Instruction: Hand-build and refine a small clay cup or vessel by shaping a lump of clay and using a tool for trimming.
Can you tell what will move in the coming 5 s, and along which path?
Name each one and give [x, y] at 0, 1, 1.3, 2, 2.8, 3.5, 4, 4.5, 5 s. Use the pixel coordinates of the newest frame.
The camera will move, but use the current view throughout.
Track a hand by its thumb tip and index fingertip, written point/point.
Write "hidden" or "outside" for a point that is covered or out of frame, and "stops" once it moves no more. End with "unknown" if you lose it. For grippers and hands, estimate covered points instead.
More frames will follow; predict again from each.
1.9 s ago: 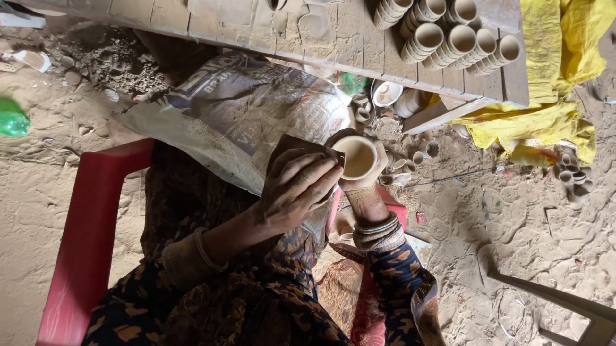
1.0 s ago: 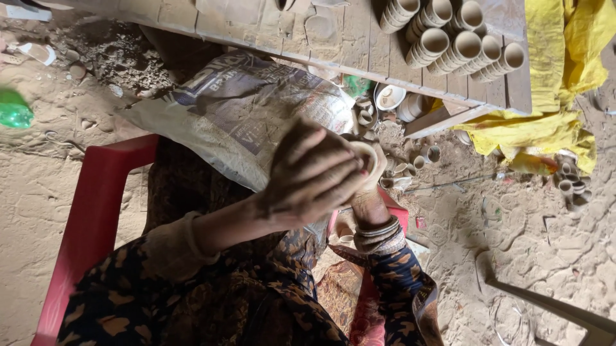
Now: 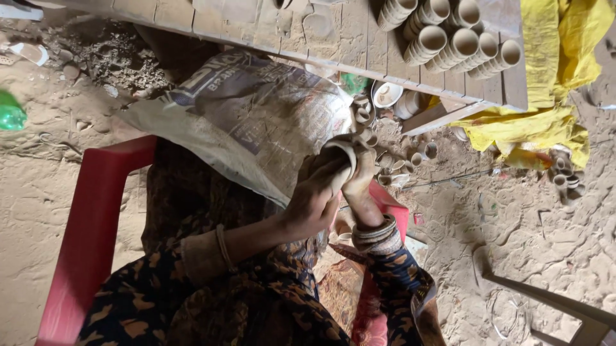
small clay cup: [341, 157] [353, 159] [343, 158] [338, 163] [363, 149] [376, 158] [358, 149] [357, 148] [351, 160]
piece of sandpaper: [333, 171] [309, 153] [325, 164] [319, 173] [286, 128] [288, 134] [282, 126] [279, 131] [298, 158]
left hand: [340, 186]/[350, 167] [343, 174]/[348, 166] [347, 177]/[352, 169] [337, 173]/[343, 162] [288, 139]/[293, 124] [290, 149]/[297, 139] [286, 145]/[290, 150] [284, 149]/[287, 135] [334, 187]/[343, 174]
right hand: [340, 150]/[341, 138] [347, 168]/[347, 140] [344, 145]/[350, 136] [352, 144]/[333, 144] [380, 133]/[347, 141] [388, 149]/[360, 147] [378, 134]/[344, 136] [379, 131]/[349, 126] [372, 138]/[345, 136]

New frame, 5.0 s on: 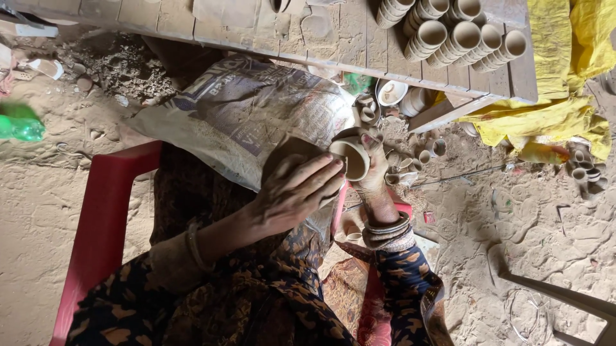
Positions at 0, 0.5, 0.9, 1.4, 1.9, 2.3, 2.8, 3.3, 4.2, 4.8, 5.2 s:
small clay cup: [350, 160] [346, 155] [327, 154] [335, 156] [348, 150] [336, 158] [325, 162] [327, 164] [330, 167] [361, 170] [332, 154]
piece of sandpaper: [296, 160] [312, 144] [302, 144] [312, 151] [286, 123] [320, 153] [324, 155] [314, 151] [300, 145] [276, 138] [306, 152]
left hand: [333, 188]/[342, 175] [338, 171]/[341, 160] [332, 168]/[330, 160] [335, 169]/[338, 164] [302, 137]/[311, 118] [339, 190]/[356, 166] [323, 146]/[333, 125] [357, 198]/[369, 182] [298, 110]/[318, 114] [261, 110]/[287, 100] [296, 118]/[316, 109]
right hand: [370, 137]/[343, 136] [353, 141]/[344, 139] [338, 144]/[331, 146] [336, 142]/[339, 135] [384, 140]/[355, 133] [340, 151]/[324, 142] [323, 159]/[312, 164] [325, 180]/[324, 175] [334, 158]/[326, 151] [386, 147]/[344, 161] [319, 155]/[328, 134]

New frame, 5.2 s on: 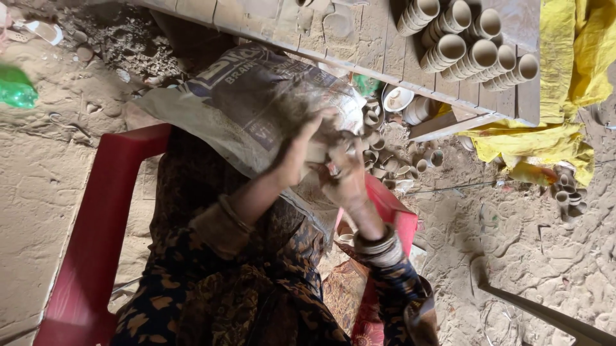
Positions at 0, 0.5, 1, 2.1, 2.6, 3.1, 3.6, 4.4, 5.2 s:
small clay cup: [341, 154] [337, 139] [333, 147] [361, 169] [351, 167] [347, 163] [369, 166] [356, 162] [356, 163]
piece of sandpaper: [316, 149] [298, 138] [304, 138] [322, 181] [313, 171] [327, 177] [300, 161] [319, 165] [327, 153]
left hand: [312, 114]/[330, 107] [295, 117]/[311, 118] [292, 123]/[314, 105] [343, 182]/[347, 168] [340, 184]/[340, 172] [342, 179]/[345, 168] [306, 166]/[316, 154] [355, 176]/[356, 162] [360, 188]/[370, 161]
right hand: [326, 154]/[339, 133] [322, 161]/[349, 135] [322, 163]/[357, 137] [387, 150]/[354, 144] [347, 156]/[351, 149] [348, 152]/[357, 141] [393, 147]/[368, 139] [377, 146]/[356, 140] [369, 147]/[346, 143]

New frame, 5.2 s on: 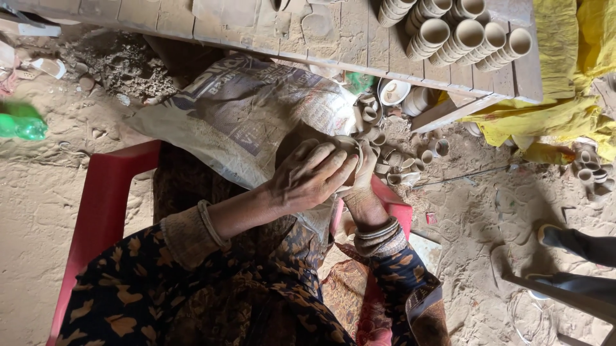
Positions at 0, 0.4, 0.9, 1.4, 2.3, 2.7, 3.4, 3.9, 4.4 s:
small clay cup: [349, 159] [347, 156] [350, 158] [348, 157] [337, 156] [338, 161] [339, 154] [339, 151] [330, 161]
piece of sandpaper: [310, 152] [316, 153] [320, 156] [319, 155] [310, 160] [312, 165] [316, 155] [311, 152] [311, 165]
left hand: [348, 183]/[354, 155] [337, 178]/[348, 160] [342, 181]/[350, 163] [347, 178]/[351, 162] [332, 178]/[338, 167] [338, 183]/[342, 171] [334, 175]/[338, 165] [329, 172]/[336, 166] [323, 180]/[334, 170]
right hand: [361, 141]/[337, 140] [363, 135]/[332, 138] [354, 142]/[345, 138] [355, 146]/[348, 140] [331, 150]/[334, 141] [334, 153]/[333, 142] [356, 144]/[342, 138] [354, 140]/[342, 135] [343, 148]/[333, 145]

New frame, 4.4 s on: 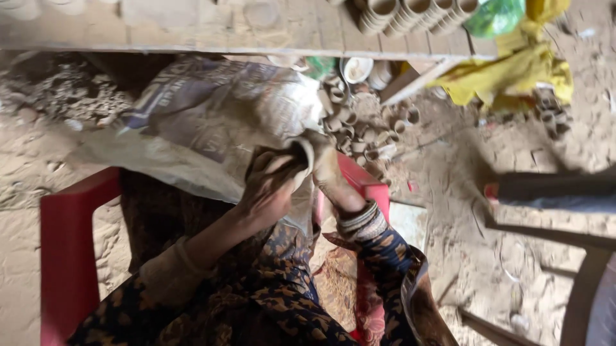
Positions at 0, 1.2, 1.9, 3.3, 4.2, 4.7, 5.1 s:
small clay cup: [301, 155] [326, 154] [339, 153] [273, 142] [264, 148] [262, 158] [267, 155]
piece of sandpaper: [280, 163] [245, 146] [264, 159] [250, 159] [240, 159] [248, 151] [253, 145]
left hand: [296, 176]/[304, 164] [247, 159]/[260, 131] [259, 174]/[272, 140] [239, 133]/[257, 124] [218, 134]/[241, 121] [228, 138]/[257, 129] [229, 141]/[257, 127]
right hand: [312, 139]/[302, 137] [340, 125]/[309, 133] [352, 143]/[317, 147] [281, 160]/[274, 129] [272, 160]/[268, 155] [268, 171]/[280, 137] [277, 169]/[299, 144]

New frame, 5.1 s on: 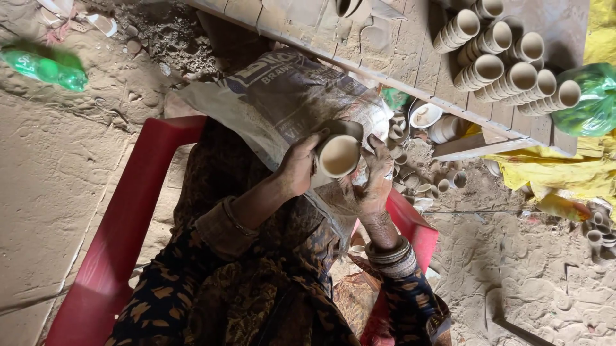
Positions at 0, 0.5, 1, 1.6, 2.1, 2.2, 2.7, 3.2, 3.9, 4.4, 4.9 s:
small clay cup: [340, 156] [344, 150] [355, 144] [396, 171] [395, 174] [396, 176] [395, 178] [383, 174] [375, 171] [367, 174] [378, 174]
piece of sandpaper: [332, 142] [326, 158] [332, 168] [334, 148] [350, 171] [350, 173] [353, 183] [337, 171] [335, 174] [350, 190] [349, 185]
left hand: [317, 130]/[341, 128] [318, 130]/[337, 128] [330, 144]/[343, 138] [333, 152]/[344, 131] [377, 201]/[392, 190] [372, 211]/[393, 194] [363, 200]/[387, 191] [367, 201]/[380, 185] [352, 192]/[372, 184] [340, 196]/[364, 186] [341, 195]/[361, 177]
right hand: [340, 172]/[375, 157] [343, 165]/[349, 153] [365, 159]/[378, 134] [425, 154]/[398, 140] [427, 162]/[409, 148] [429, 165]/[405, 151] [428, 167]/[400, 154] [411, 162]/[382, 154] [382, 161]/[381, 153] [375, 163]/[372, 154] [403, 161]/[385, 151]

